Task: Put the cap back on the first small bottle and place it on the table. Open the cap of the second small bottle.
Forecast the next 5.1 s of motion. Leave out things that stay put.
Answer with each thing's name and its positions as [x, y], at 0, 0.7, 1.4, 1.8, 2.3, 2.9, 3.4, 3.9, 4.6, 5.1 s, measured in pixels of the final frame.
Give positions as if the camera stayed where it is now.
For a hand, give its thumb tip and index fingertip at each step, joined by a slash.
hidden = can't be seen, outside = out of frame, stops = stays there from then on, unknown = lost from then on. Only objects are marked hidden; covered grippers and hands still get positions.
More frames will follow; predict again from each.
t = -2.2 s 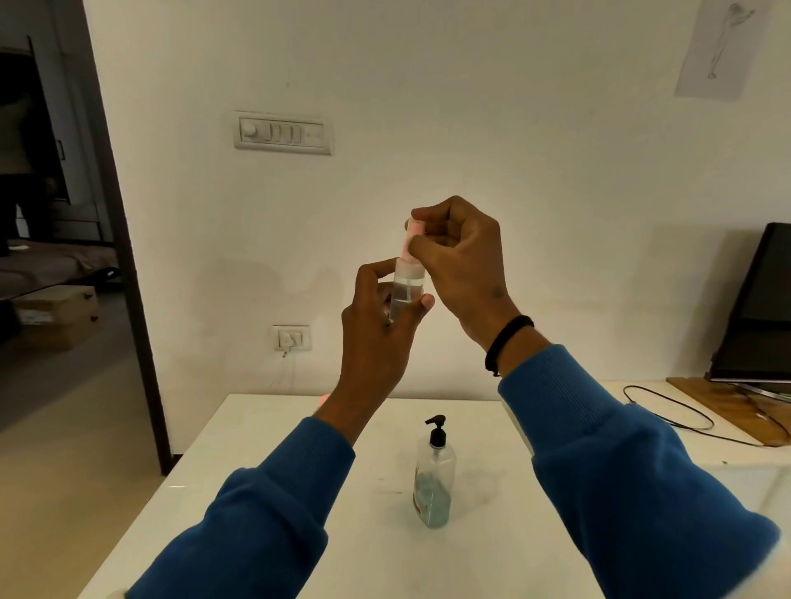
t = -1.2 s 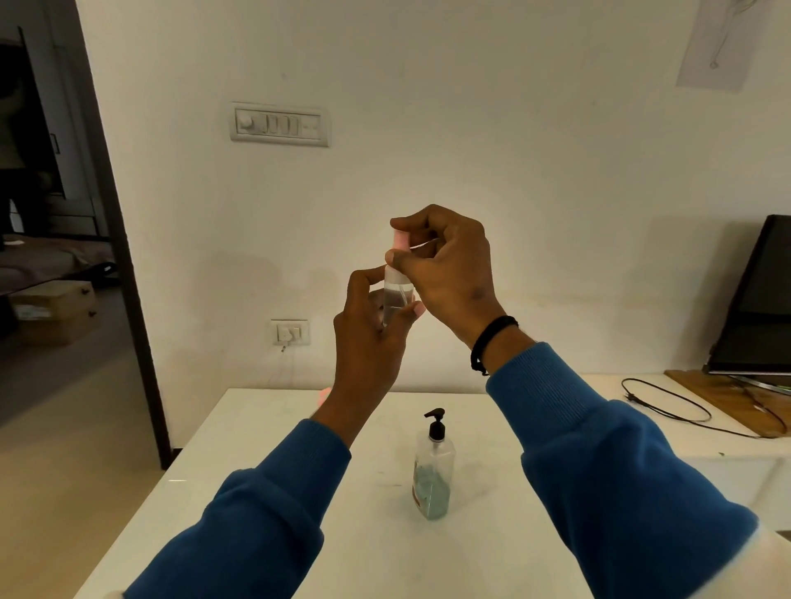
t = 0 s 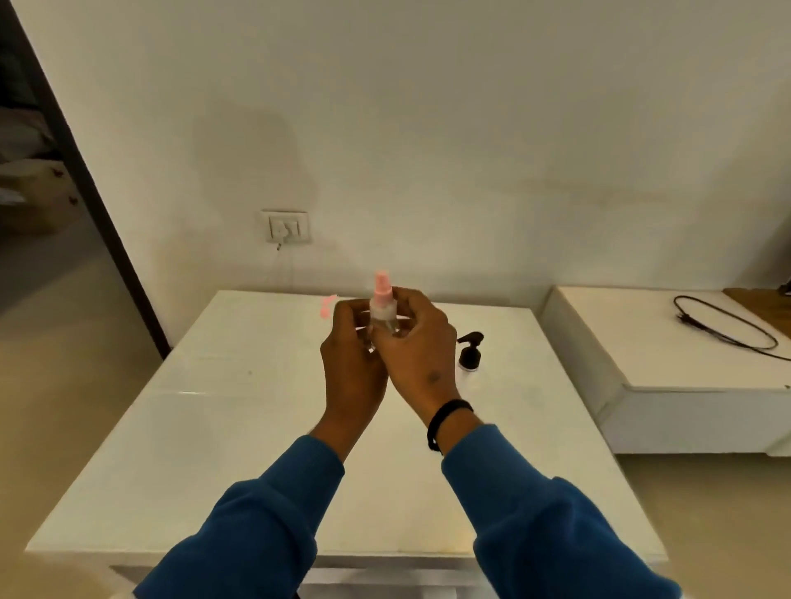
small bottle with pink spray top: [382, 314] [400, 338] [404, 333] stops
small clear bottle: hidden [362, 328] [362, 328] [362, 328] [361, 327] [353, 307] outside outside outside outside
white spray cap with tube: hidden [362, 312] [362, 312] [362, 312] [362, 312] [354, 276] outside outside outside outside
left hand: [390, 331]/[377, 312] [393, 344]/[399, 342] [385, 345]/[386, 340] [349, 334]/[348, 322] [350, 333]/[349, 340] [351, 302]/[347, 286] outside outside outside outside
right hand: [372, 313]/[379, 293] [396, 347]/[401, 328] [394, 344]/[413, 330] [359, 331]/[372, 325] [360, 332]/[370, 318] [357, 294]/[357, 287] outside unknown

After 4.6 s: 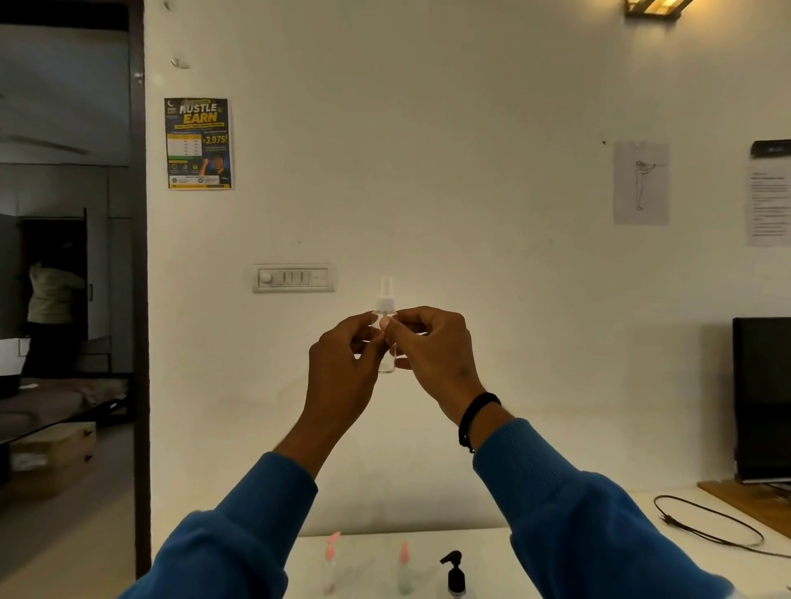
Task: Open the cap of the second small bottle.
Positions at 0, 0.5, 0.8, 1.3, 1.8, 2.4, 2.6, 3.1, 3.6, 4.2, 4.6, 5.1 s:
small clear bottle: [386, 343] [391, 364] [389, 373] [388, 380] [392, 391] [390, 397] [388, 399] [387, 406] [385, 405] [386, 405] [385, 410] [384, 420]
white spray cap with tube: [386, 295] [392, 320] [391, 332] [390, 332] [394, 348] [393, 351] [390, 353] [388, 357] [386, 356] [386, 354] [389, 351] [423, 298]
left hand: [384, 329]/[378, 312] [396, 353]/[379, 336] [396, 363]/[382, 353] [396, 369]/[387, 372] [397, 384]/[388, 372] [397, 388]/[387, 376] [394, 391]/[383, 381] [390, 398]/[381, 386] [390, 395]/[380, 383] [389, 397]/[377, 384] [388, 404]/[378, 391] [387, 422]/[377, 403]
right hand: [387, 315]/[394, 314] [372, 296]/[400, 305] [371, 329]/[397, 331] [373, 341]/[391, 341] [373, 345]/[400, 350] [379, 354]/[397, 356] [383, 369]/[374, 357] [379, 372]/[371, 358] [377, 376]/[370, 363] [370, 372]/[373, 350] [378, 361]/[386, 358] [415, 315]/[411, 305]

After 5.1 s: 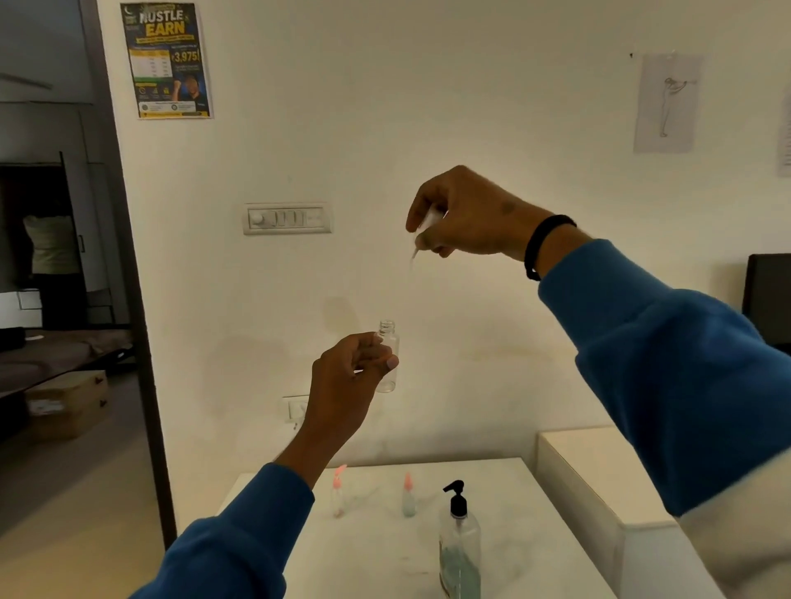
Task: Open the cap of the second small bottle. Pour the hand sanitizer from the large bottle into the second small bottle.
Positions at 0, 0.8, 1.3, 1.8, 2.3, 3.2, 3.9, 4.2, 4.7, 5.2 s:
small clear bottle: [387, 358] [362, 490] [337, 569] [336, 566] [385, 527] [422, 516] [431, 508] stops
white spray cap with tube: [428, 225] [415, 496] outside outside hidden hidden hidden hidden hidden hidden
left hand: [390, 360]/[379, 341] [371, 500]/[358, 480] [347, 576]/[331, 561] [347, 571]/[330, 557] [394, 533]/[377, 519] [433, 516]/[418, 495] [440, 512]/[424, 493] [440, 513]/[426, 490] [440, 516]/[424, 499] [441, 519]/[427, 500]
right hand: [419, 242]/[415, 232] [405, 497]/[415, 492] outside outside [416, 500]/[422, 498] [461, 483]/[463, 479] [460, 486]/[461, 480] [460, 485]/[459, 482] [462, 487]/[460, 487] [464, 485]/[460, 488]

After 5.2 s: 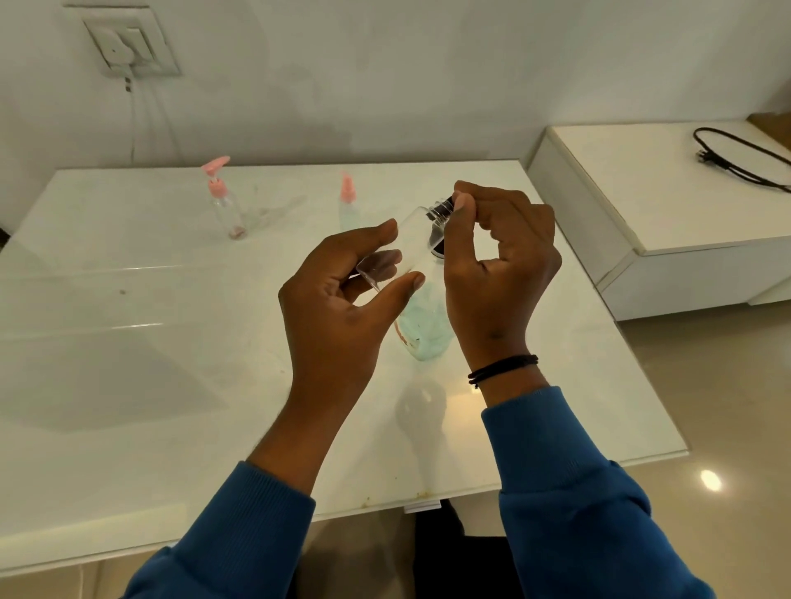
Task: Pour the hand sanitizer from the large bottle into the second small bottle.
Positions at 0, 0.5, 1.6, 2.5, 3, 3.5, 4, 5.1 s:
right hand: [473, 196]/[461, 202] [474, 193]/[460, 200] [472, 195]/[460, 197] [474, 197]/[458, 191] [473, 184]/[456, 183] [474, 181]/[460, 183] [473, 195]/[461, 189] [468, 194]/[457, 198]

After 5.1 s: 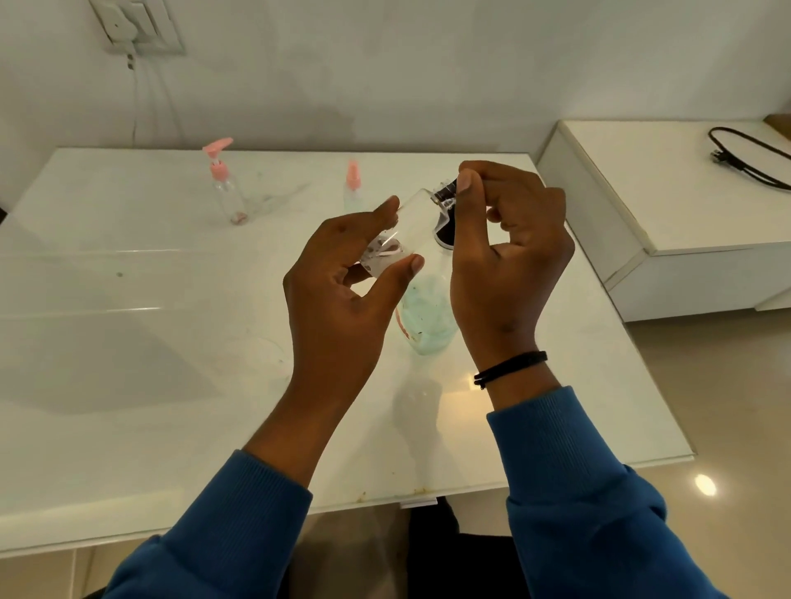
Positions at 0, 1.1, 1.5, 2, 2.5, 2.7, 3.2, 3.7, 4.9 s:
left hand: [412, 250]/[382, 199] [403, 257]/[370, 220] [408, 256]/[377, 219] [403, 253]/[372, 217] [406, 254]/[375, 216] stops

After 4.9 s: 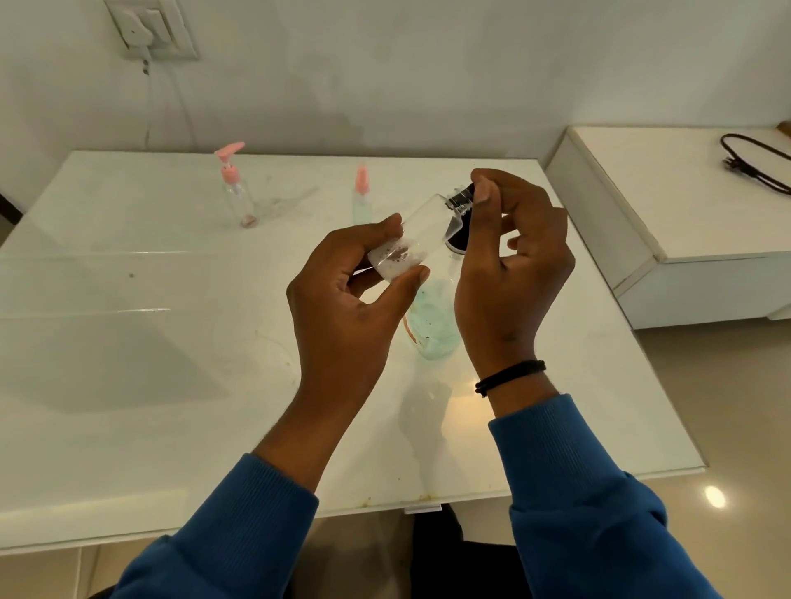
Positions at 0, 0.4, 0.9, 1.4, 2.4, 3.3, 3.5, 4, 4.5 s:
right hand: [493, 193]/[481, 185] [491, 191]/[481, 182] [491, 193]/[482, 183] [493, 189]/[482, 179] [493, 190]/[481, 182] [490, 199]/[478, 193] [497, 180]/[478, 197] [497, 183]/[478, 196] [491, 194]/[471, 205]

